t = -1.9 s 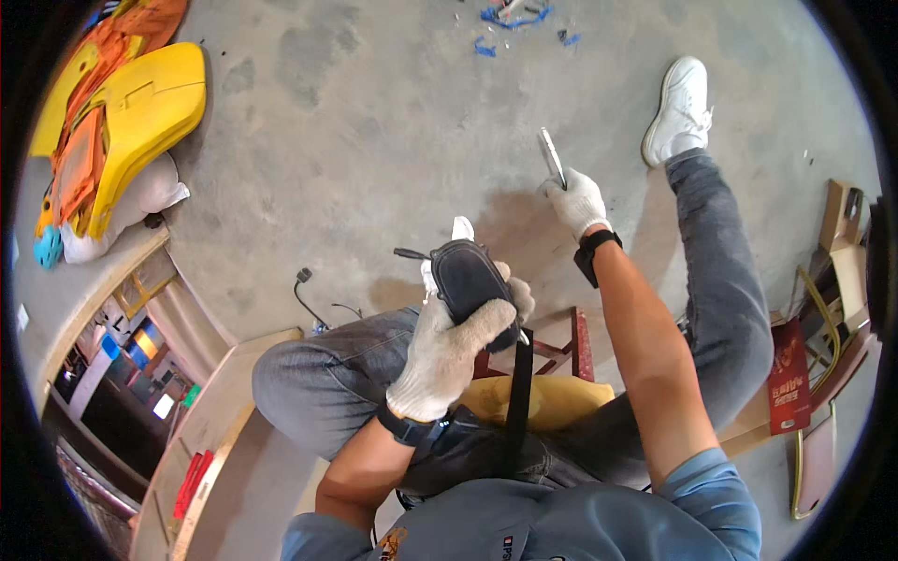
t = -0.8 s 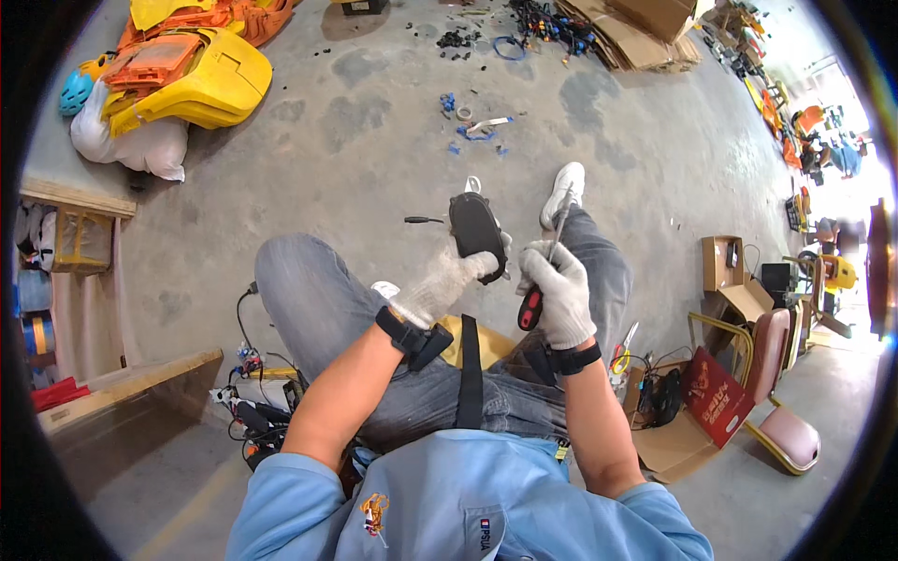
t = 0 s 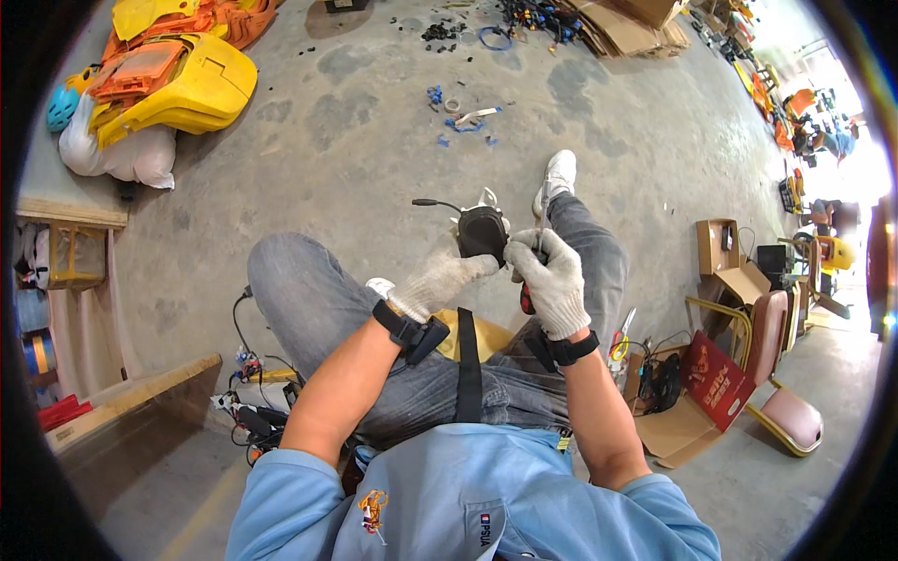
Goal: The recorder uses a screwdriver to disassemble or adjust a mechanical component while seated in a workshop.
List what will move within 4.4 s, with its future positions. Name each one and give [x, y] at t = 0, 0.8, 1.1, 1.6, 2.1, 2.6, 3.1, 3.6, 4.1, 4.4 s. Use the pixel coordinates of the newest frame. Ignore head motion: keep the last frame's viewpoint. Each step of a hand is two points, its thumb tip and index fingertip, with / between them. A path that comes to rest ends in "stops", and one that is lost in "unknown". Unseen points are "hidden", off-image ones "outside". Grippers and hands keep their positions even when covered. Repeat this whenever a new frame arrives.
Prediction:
black component with metal bracket and cable: [481, 234] [487, 242] [488, 239] [487, 238] [487, 240] [482, 240] [477, 244] [461, 220] [429, 200] [424, 196]
screwdriver with black and red handle: [536, 255] [534, 264] [534, 260] [533, 262] [532, 267] [533, 267] [525, 272] [557, 262] [529, 248] [535, 256]
left hand: [497, 265]/[505, 229] [499, 271]/[508, 240] [498, 271]/[506, 243] [495, 274]/[502, 244] [496, 274]/[503, 243] [502, 272]/[510, 246] [499, 280]/[506, 255] [487, 245]/[489, 222] [465, 221]/[459, 196] [457, 215]/[450, 192]
right hand: [512, 246]/[510, 246] [512, 249]/[507, 251] [511, 250]/[509, 252] [511, 255]/[511, 254] [510, 253]/[509, 254] [509, 254]/[513, 254] [502, 259]/[503, 267] [545, 258]/[542, 232] [524, 283]/[536, 237] [546, 295]/[551, 242]

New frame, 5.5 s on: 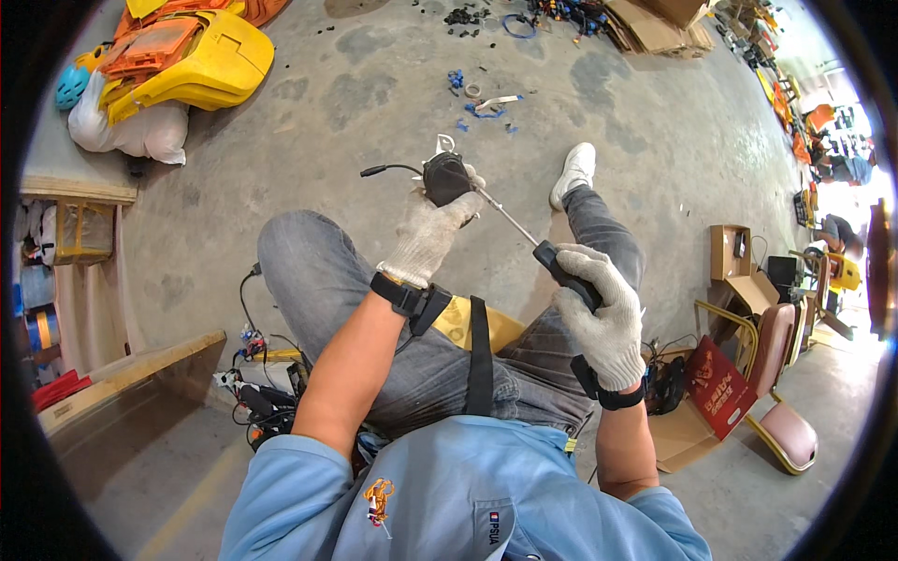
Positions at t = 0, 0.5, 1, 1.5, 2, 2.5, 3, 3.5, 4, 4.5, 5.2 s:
right hand: [566, 294]/[563, 258] [566, 296]/[575, 251] [584, 270]/[609, 228] [571, 276]/[614, 234] [575, 271]/[614, 236] [569, 275]/[606, 238] [571, 272]/[606, 236] [570, 276]/[613, 232] [580, 270]/[605, 244] [585, 269]/[611, 242] [585, 268]/[598, 243]

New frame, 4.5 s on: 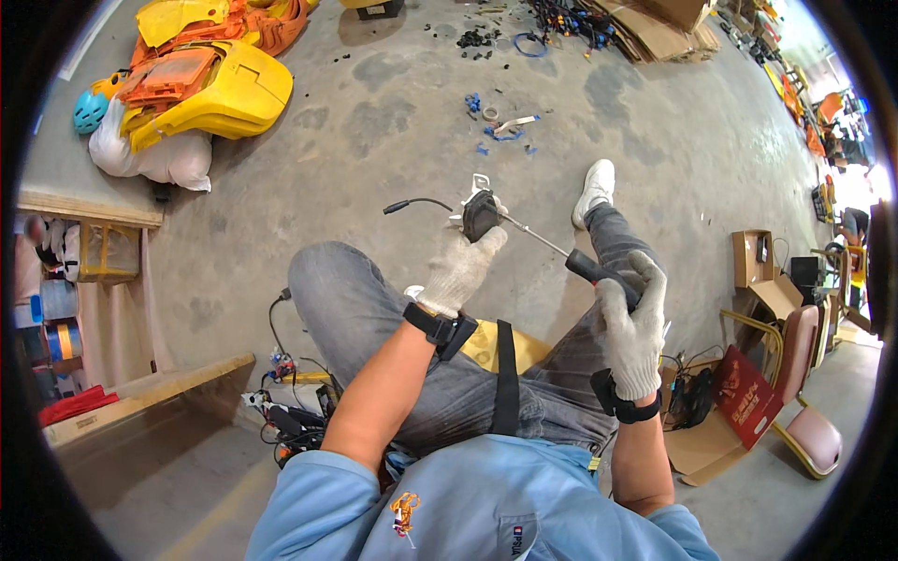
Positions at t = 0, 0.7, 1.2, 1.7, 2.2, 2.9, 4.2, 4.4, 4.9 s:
black component with metal bracket and cable: [480, 215] [482, 211] [485, 207] [505, 229] [533, 232] [486, 233] [489, 256] [488, 254] [504, 243]
screwdriver with black and red handle: [572, 259] [569, 262] [564, 274] [601, 273] [571, 268] [556, 256] [551, 285] [550, 283] [558, 214]
left hand: [500, 236]/[498, 209] [499, 236]/[501, 215] [498, 234]/[501, 219] [499, 213]/[515, 212] [520, 223]/[528, 232] [496, 208]/[497, 204] [503, 249]/[495, 256] [503, 246]/[494, 253] [518, 234]/[517, 232]
right hand: [605, 289]/[630, 261] [605, 289]/[618, 263] [588, 302]/[587, 287] [568, 287]/[569, 278] [538, 268]/[538, 264] [551, 248]/[542, 251] [539, 284]/[540, 293] [539, 284]/[539, 293] [539, 205]/[540, 213]

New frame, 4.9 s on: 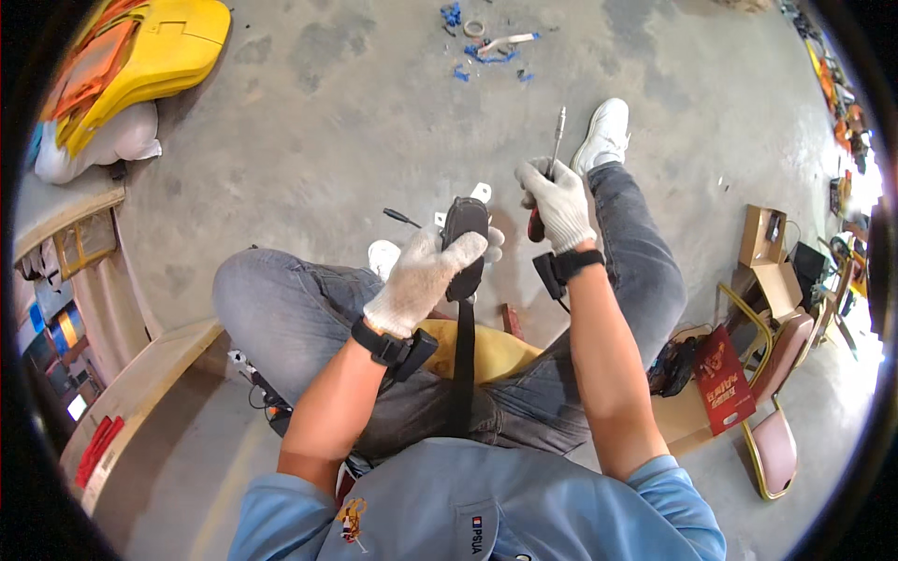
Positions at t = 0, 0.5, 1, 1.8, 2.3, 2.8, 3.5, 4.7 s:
black component with metal bracket and cable: [466, 241] [476, 263] [488, 271] [488, 280] [491, 291] [492, 289] [464, 254] [440, 197]
screwdriver with black and red handle: [547, 180] [556, 286] [561, 295] [561, 304] [561, 311] [549, 311] [570, 298] [540, 329]
left hand: [485, 236]/[487, 219] [495, 281]/[498, 248] [502, 295]/[509, 262] [505, 312]/[512, 268] [503, 321]/[515, 281] [513, 325]/[531, 275] [498, 267]/[500, 234] [465, 218]/[461, 206]
right hand: [523, 167]/[523, 174] [519, 271]/[516, 260] [521, 282]/[521, 272] [521, 293]/[524, 288] [521, 300]/[530, 279] [525, 286]/[524, 283] [552, 298]/[558, 262] [558, 383]/[581, 353]

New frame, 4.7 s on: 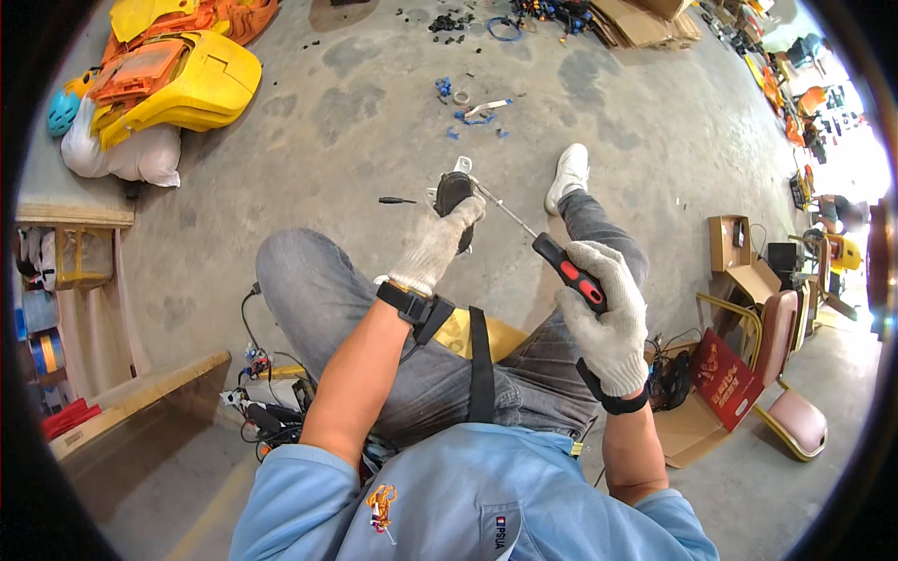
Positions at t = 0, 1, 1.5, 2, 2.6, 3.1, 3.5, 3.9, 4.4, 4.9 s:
right hand: [565, 297]/[575, 251] [580, 279]/[607, 240] [583, 265]/[610, 235] [593, 261]/[606, 240] [590, 259]/[605, 239] [591, 256]/[603, 238] [590, 261]/[602, 242] [587, 261]/[602, 243] [584, 265]/[592, 252] [584, 261]/[598, 242]

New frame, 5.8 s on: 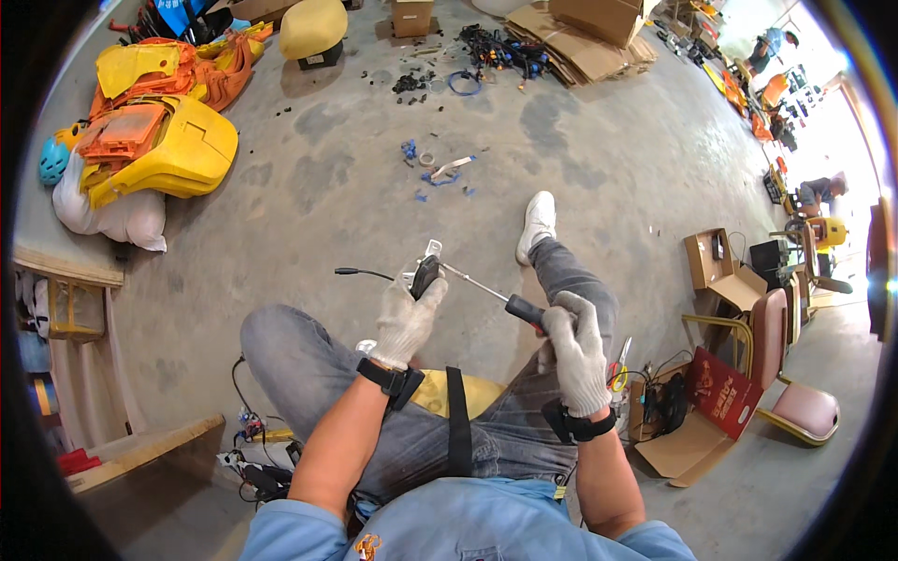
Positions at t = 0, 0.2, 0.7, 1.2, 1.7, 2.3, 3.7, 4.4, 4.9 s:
black component with metal bracket and cable: [424, 276] [427, 274] [420, 274] [419, 272] [423, 274] [445, 285] [502, 264] [517, 271] [541, 274]
screwdriver with black and red handle: [514, 304] [516, 303] [504, 304] [507, 305] [503, 309] [528, 312] [592, 324] [610, 337] [614, 351]
left hand: [443, 283]/[440, 279] [445, 282]/[443, 277] [436, 282]/[432, 280] [438, 282]/[433, 278] [439, 286]/[436, 281] [461, 295]/[453, 288] [520, 288]/[514, 277] [536, 292]/[540, 248] [559, 295]/[560, 253]
right hand: [550, 317]/[558, 302] [545, 327]/[567, 299] [534, 317]/[551, 303] [531, 323]/[557, 294] [525, 325]/[533, 311] [542, 336]/[548, 315] [606, 349]/[623, 329] [632, 369]/[646, 343] [633, 378]/[630, 358]

